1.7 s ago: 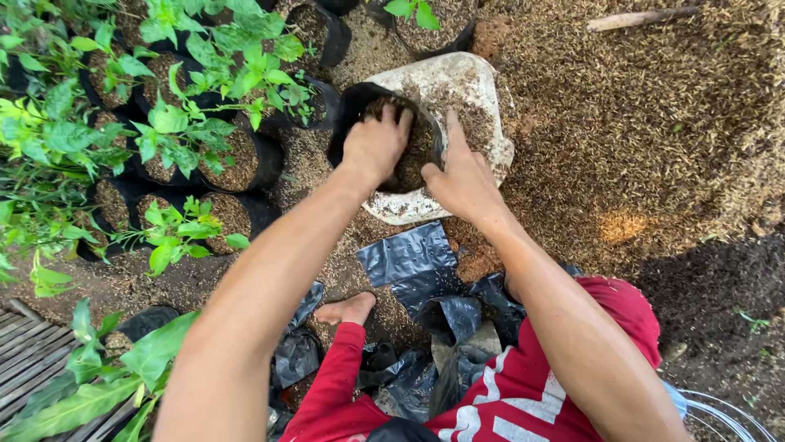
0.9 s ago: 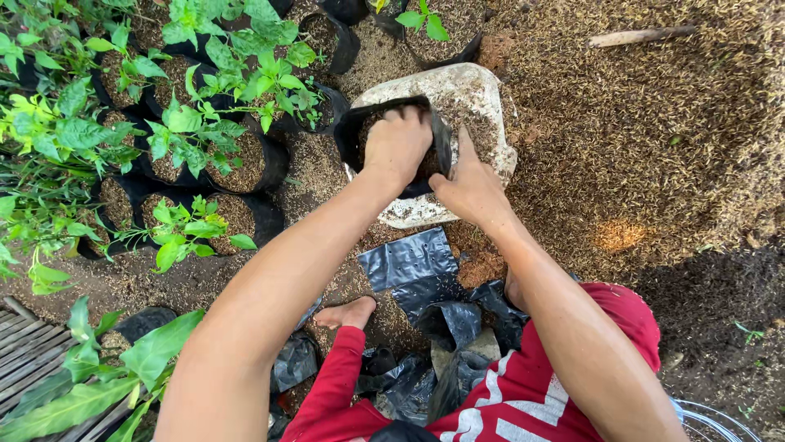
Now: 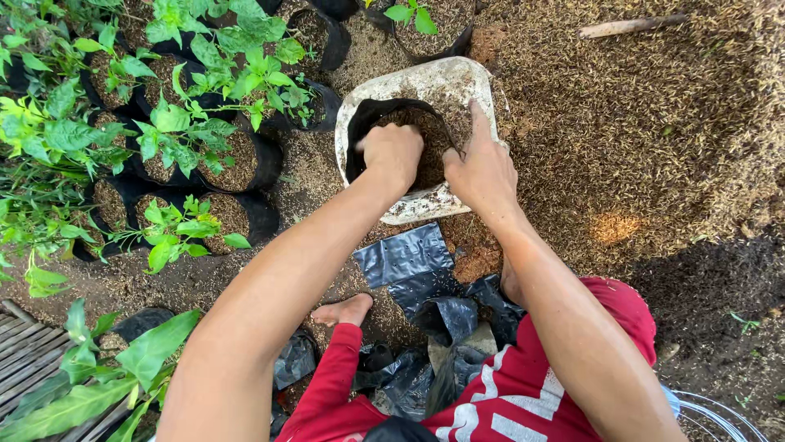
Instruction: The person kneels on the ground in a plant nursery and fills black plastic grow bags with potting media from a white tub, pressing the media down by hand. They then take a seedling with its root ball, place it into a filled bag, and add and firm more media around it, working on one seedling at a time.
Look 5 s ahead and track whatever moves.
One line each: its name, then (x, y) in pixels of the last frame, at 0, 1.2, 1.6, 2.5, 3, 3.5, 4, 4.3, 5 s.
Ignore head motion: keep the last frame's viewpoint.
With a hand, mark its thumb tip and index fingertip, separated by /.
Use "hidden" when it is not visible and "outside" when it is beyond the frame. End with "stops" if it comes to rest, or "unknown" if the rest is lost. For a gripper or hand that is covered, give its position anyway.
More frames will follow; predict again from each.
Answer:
large black grow bag with potting media: (400, 147) (409, 152) (406, 145) (401, 142) (403, 145) (400, 143) (405, 145) (410, 144) (439, 153)
left hand: (396, 163)/(401, 149) (397, 150)/(400, 138) (406, 149)/(419, 138) (391, 159)/(393, 146) (420, 162)/(418, 165) (376, 122)/(337, 100) (361, 175)/(356, 185) (366, 185)/(350, 195) (488, 156)/(484, 144)
right hand: (454, 158)/(486, 103) (460, 148)/(473, 117) (458, 146)/(474, 114) (455, 147)/(468, 110) (458, 148)/(469, 109) (435, 152)/(470, 110) (456, 136)/(467, 92) (457, 139)/(477, 94) (553, 82)/(570, 55)

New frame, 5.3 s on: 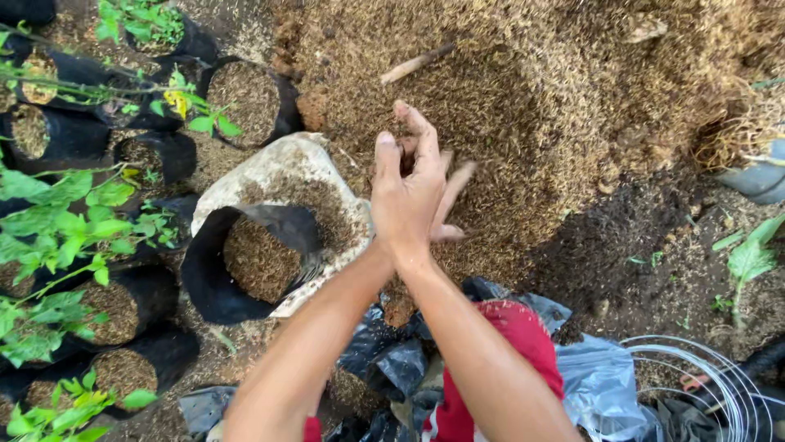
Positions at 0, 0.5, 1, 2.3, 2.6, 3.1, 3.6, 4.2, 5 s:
large black grow bag with potting media: (254, 262) (254, 262) (254, 262) (252, 237) (256, 234) (261, 244) (258, 242) (251, 234) (254, 237)
left hand: (466, 232)/(469, 159) (456, 177)/(442, 148) (260, 193)/(248, 163) (301, 268)/(306, 258) (305, 251)/(309, 254) (277, 252)/(285, 252) (278, 261)/(283, 263) (264, 235)/(267, 227) (295, 253)/(299, 247)
right hand: (385, 137)/(401, 107) (388, 130)/(398, 104) (334, 166)/(344, 137) (287, 215)/(298, 182) (286, 224)/(296, 184) (284, 236)/(293, 187) (291, 239)/(296, 191) (290, 226)/(298, 187) (299, 218)/(299, 185)

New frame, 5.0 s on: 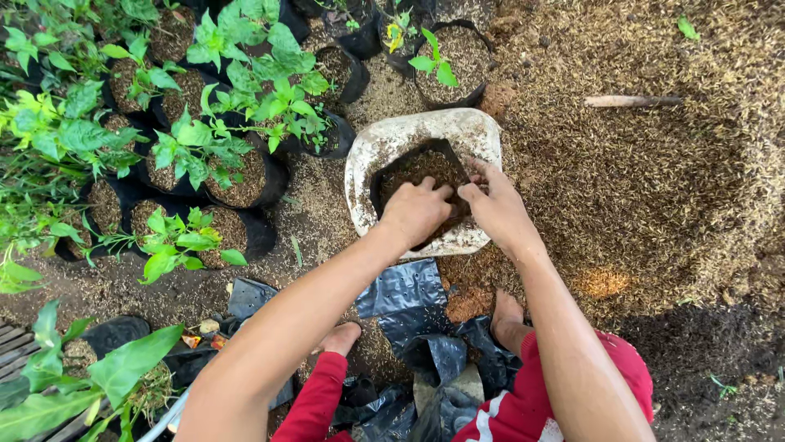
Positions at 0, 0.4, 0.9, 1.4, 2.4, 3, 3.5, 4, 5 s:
left hand: (430, 218)/(432, 215) (421, 212)/(439, 195) (439, 213)/(450, 202) (445, 217)/(441, 219) (396, 200)/(396, 201) (418, 224)/(417, 228) (446, 223)/(445, 225) (436, 200)/(443, 195) (372, 184)/(357, 192)
right hand: (468, 191)/(474, 164) (465, 188)/(474, 161) (464, 186)/(473, 163) (467, 181)/(473, 163) (464, 175)/(468, 162) (463, 172)/(468, 162) (466, 169)/(471, 160) (466, 169)/(470, 162) (465, 190)/(471, 155)

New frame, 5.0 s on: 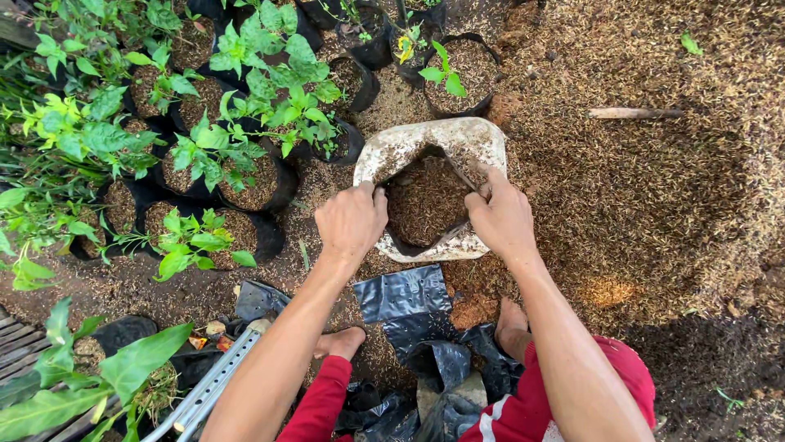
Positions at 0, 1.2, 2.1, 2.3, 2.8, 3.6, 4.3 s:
left hand: (381, 190)/(367, 198) (586, 281)/(557, 236) (474, 272)/(478, 253) (431, 199)/(423, 181) (436, 200)/(452, 188) (436, 211)/(448, 196) (432, 218)/(455, 216)
right hand: (472, 198)/(478, 164) (517, 180)/(523, 163) (499, 175)/(501, 162) (481, 173)/(488, 163) (479, 166)/(481, 159) stops

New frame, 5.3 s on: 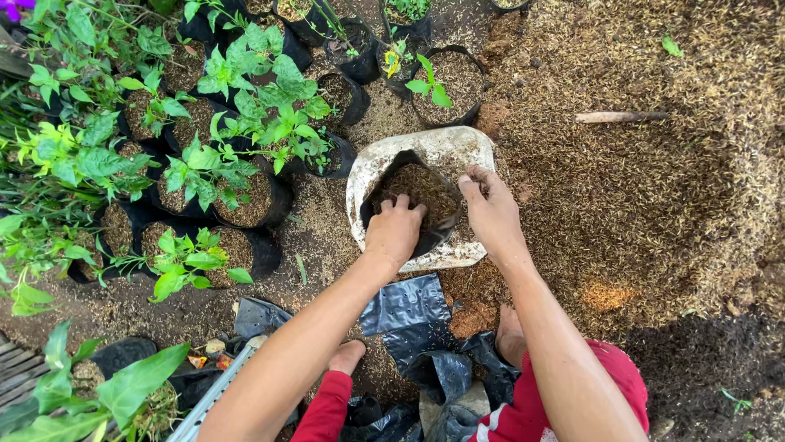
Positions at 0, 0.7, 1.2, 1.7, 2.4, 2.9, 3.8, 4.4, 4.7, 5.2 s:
seedling in small black bag: (332, 157) (332, 157) (332, 157) (332, 157) (332, 157) (328, 154) (301, 217) (540, 253) (747, 364) (716, 319)
bunch of small green weeds: hidden hidden hidden hidden hidden hidden hidden (558, 199) outside (767, 292)
left hand: (411, 223)/(419, 213) (444, 229)/(441, 230) (402, 188)/(387, 177) (375, 210)/(364, 217) (348, 252)/(352, 249) (323, 170)/(330, 182) (285, 232)/(298, 238) (457, 237)/(459, 253) (608, 252)/(602, 243) (624, 252)/(708, 272)
right hand: (464, 178)/(470, 171) (465, 177)/(468, 170) (451, 193)/(478, 174) (462, 190)/(470, 168) (499, 163)/(483, 164) (499, 175)/(499, 166) (513, 163)/(514, 150) (675, 247)/(570, 208) outside/(735, 303) outside/(748, 292)

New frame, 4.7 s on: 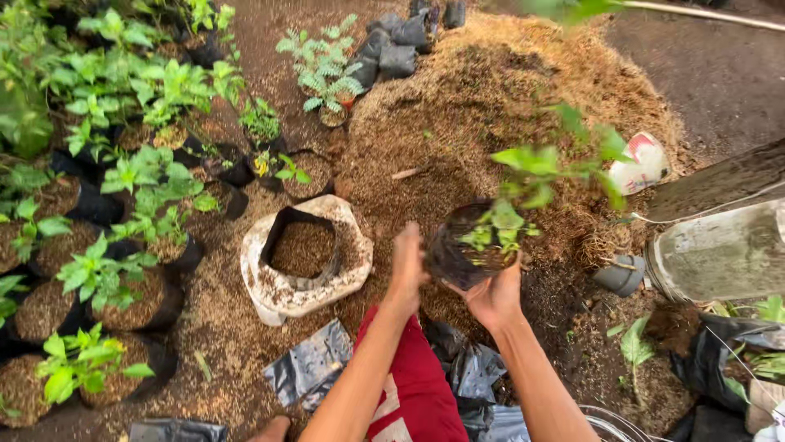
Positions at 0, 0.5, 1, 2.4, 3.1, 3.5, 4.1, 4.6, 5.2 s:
seedling in small black bag: (475, 246) (465, 238) (449, 235) (455, 239) (451, 243) (449, 236) (449, 239) (446, 242) (442, 244)
bunch of small green weeds: (495, 231) (482, 221) (460, 218) (469, 215) (459, 225) (514, 192) (458, 229) (457, 233) (604, 258)
left hand: (409, 223)/(414, 229) (421, 225)/(461, 224) (407, 234)/(454, 226) (414, 231)/(456, 228) (412, 238)/(453, 235) (410, 233)/(453, 226) (411, 234)/(451, 230) (411, 236)/(449, 233) (397, 241)/(444, 238)
right hand: (514, 239)/(470, 228) (504, 230)/(482, 228) (488, 252)/(497, 236) (539, 207)/(534, 209) (469, 232)/(467, 213) (501, 197)/(498, 196) (469, 241)/(468, 223) (462, 241)/(450, 228) (582, 262)/(581, 269)

